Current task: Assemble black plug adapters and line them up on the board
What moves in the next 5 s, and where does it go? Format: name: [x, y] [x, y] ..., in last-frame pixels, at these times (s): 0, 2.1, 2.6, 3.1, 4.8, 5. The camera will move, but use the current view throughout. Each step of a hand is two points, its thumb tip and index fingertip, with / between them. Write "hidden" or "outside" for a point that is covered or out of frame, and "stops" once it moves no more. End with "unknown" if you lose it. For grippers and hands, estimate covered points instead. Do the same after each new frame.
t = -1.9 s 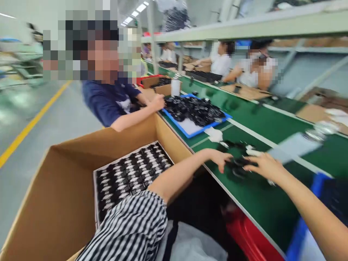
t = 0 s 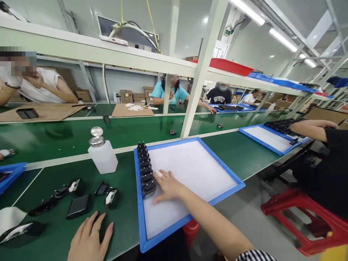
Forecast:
pair of black adapter bodies: hidden hidden hidden [44, 257] [60, 245] [60, 245]
left hand: [106, 231]/[111, 221] [185, 147]/[185, 151] unknown

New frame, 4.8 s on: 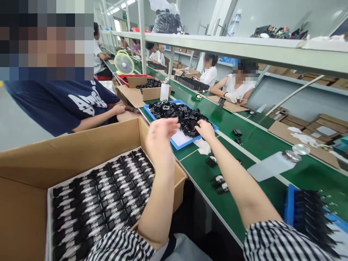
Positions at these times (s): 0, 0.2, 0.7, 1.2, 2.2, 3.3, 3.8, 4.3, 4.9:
pair of black adapter bodies: [221, 184] [221, 184] [221, 184] [220, 182] [232, 186] [223, 182] stops
black two-pin plug cap: hidden [208, 130] [258, 180] [229, 185] hidden [229, 186] stops
black two-pin plug cap: hidden hidden hidden hidden hidden hidden hidden [194, 131] [221, 145]
black adapter body with green edge: hidden hidden hidden hidden hidden [303, 170] [285, 190] [263, 215] [261, 251]
left hand: [169, 117]/[171, 115] [211, 134]/[209, 137] [238, 174]/[235, 177] [226, 192]/[222, 183] [226, 192]/[226, 187] [195, 135]/[194, 133] [191, 136]/[193, 134] [191, 131]/[193, 127] [218, 147]/[220, 143]
right hand: [196, 126]/[196, 124] [214, 134]/[211, 131] [253, 183]/[248, 176] [235, 188]/[228, 183] [228, 190]/[224, 182] [314, 170]/[308, 176] unknown

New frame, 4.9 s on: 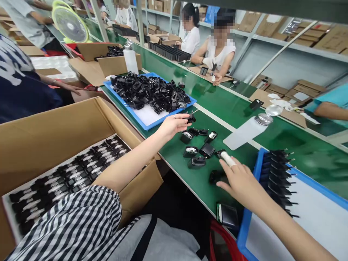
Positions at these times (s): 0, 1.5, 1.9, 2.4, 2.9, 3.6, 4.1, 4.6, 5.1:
pair of black adapter bodies: [194, 157] [198, 157] [197, 157] [197, 158] [284, 182] [265, 229] [274, 235] [270, 234] [270, 234]
black two-pin plug cap: [197, 160] [197, 160] [197, 160] [199, 161] [295, 200] [282, 241] [287, 246] [286, 242] [286, 242]
black two-pin plug cap: [191, 119] [196, 150] [195, 150] [195, 151] [288, 170] [283, 235] [285, 237] [284, 234] [284, 234]
black adapter body: [220, 154] [220, 154] [220, 154] [220, 154] [220, 154] [220, 154] [220, 154] [220, 154] [229, 170]
left hand: [188, 121]/[190, 117] [192, 158]/[190, 148] [190, 159]/[189, 149] [189, 176]/[188, 140] [255, 194]/[271, 146] [203, 172]/[199, 169] outside/[260, 231] [233, 181]/[234, 155] [225, 175]/[229, 165]
right hand: [220, 179]/[220, 162] [195, 154]/[193, 152] [194, 151]/[192, 151] [207, 161]/[194, 146] [274, 210]/[285, 169] [263, 230]/[263, 217] [278, 243]/[281, 253] [286, 251]/[282, 249] outside

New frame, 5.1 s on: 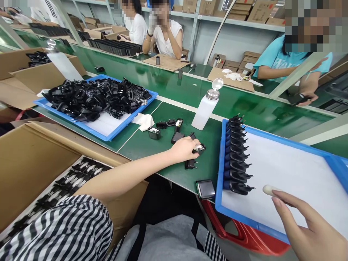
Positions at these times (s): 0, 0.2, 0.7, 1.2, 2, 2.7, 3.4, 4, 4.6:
black adapter body: [199, 149] [196, 148] [164, 151] [164, 151] [164, 151] [162, 147] [161, 146] [165, 146] [165, 145]
black two-pin plug cap: hidden hidden hidden hidden [148, 113] [164, 138] [164, 142] [166, 139] [164, 143]
left hand: [197, 154]/[198, 144] [193, 153]/[195, 140] [143, 145]/[142, 146] [118, 122]/[116, 128] [140, 117]/[142, 116] [160, 152]/[162, 143] [163, 154]/[161, 140] [159, 144]/[162, 143] [160, 150]/[163, 137]
right hand: [275, 195]/[270, 192] [288, 196]/[280, 188] [181, 128]/[179, 128] [157, 133]/[157, 128] [155, 125]/[154, 117] [164, 139]/[165, 138] [166, 145]/[168, 143] [165, 143]/[166, 141] [166, 147]/[169, 143]

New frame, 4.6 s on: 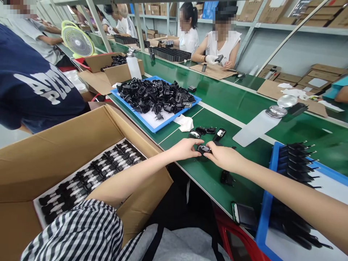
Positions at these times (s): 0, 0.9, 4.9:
left hand: [200, 154]/[204, 143] [203, 160]/[204, 156] [234, 170]/[223, 136]

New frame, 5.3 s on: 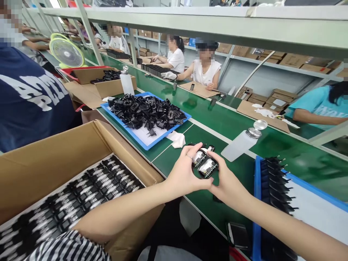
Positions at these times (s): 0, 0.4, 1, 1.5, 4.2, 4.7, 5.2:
black two-pin plug cap: [217, 193] [217, 193] [220, 194] [214, 170] hidden hidden [196, 175]
pair of black adapter bodies: [204, 162] [198, 167] [194, 169] [194, 168] hidden [202, 173] [193, 171]
left hand: [212, 181]/[203, 145] [197, 183]/[197, 151] [192, 178]/[194, 157] [188, 175]/[186, 171] unknown
right hand: [205, 176]/[205, 152] [201, 176]/[197, 154] [223, 203]/[217, 184] [217, 176]/[210, 163] unknown

